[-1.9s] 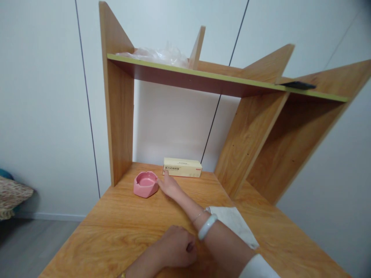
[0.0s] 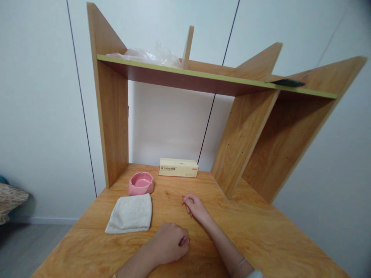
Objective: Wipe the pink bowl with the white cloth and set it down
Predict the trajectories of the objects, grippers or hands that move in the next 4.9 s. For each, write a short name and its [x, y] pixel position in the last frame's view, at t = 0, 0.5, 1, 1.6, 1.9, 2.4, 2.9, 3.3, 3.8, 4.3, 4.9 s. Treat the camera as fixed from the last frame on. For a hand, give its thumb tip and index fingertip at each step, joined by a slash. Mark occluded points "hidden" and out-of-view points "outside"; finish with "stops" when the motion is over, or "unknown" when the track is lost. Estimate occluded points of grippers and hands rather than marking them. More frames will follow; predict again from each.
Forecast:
right hand: [183, 196]/[183, 204] [186, 198]/[185, 204] [185, 200]/[184, 204] [186, 199]/[184, 204] [186, 199]/[185, 203] [186, 199]/[184, 203] [185, 200]/[184, 204] [186, 200]/[184, 203] [185, 200]/[184, 203] [186, 200]/[184, 204] [162, 204]/[170, 216]

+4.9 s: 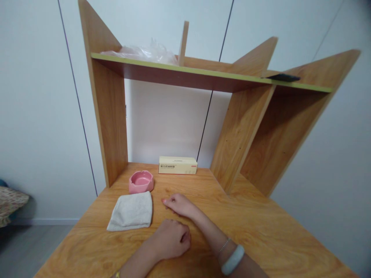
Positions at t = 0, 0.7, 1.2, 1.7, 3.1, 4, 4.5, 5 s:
pink faceted bowl: [141, 182] [141, 182] [142, 183] hidden [177, 196] [179, 196] [176, 194] [178, 192]
white cloth: [132, 212] [201, 200] [201, 198] [198, 198] [189, 199] [190, 200] [187, 200] [190, 197]
left hand: [186, 237]/[185, 244] [183, 233]/[183, 239] [136, 182]/[132, 178] unknown
right hand: [162, 201]/[170, 212] [212, 198]/[211, 195] [194, 202]/[196, 202] [204, 182]/[203, 185] [192, 192]/[197, 178] [193, 195]/[196, 179] stops

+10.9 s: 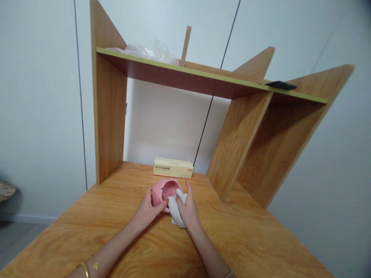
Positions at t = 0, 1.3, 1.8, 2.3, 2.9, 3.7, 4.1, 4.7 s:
left hand: [166, 200]/[160, 190] [167, 210]/[167, 193] [170, 206]/[165, 195] [169, 206]/[166, 190] [167, 205]/[164, 191] [168, 204]/[162, 188] stops

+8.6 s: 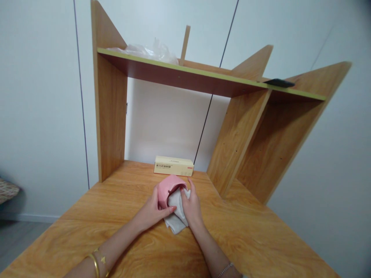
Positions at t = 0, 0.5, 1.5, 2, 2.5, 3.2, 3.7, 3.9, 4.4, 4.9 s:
white cloth: [177, 212] [177, 212] [176, 213] [176, 215] [174, 216] [175, 217] stops
left hand: [174, 206]/[167, 184] [166, 201]/[164, 183] [167, 201]/[164, 184] [169, 199]/[164, 181] [168, 202]/[165, 188] [171, 201]/[164, 182] [166, 202]/[163, 187] [168, 205]/[166, 187] [171, 200]/[163, 184] [167, 200]/[163, 188]

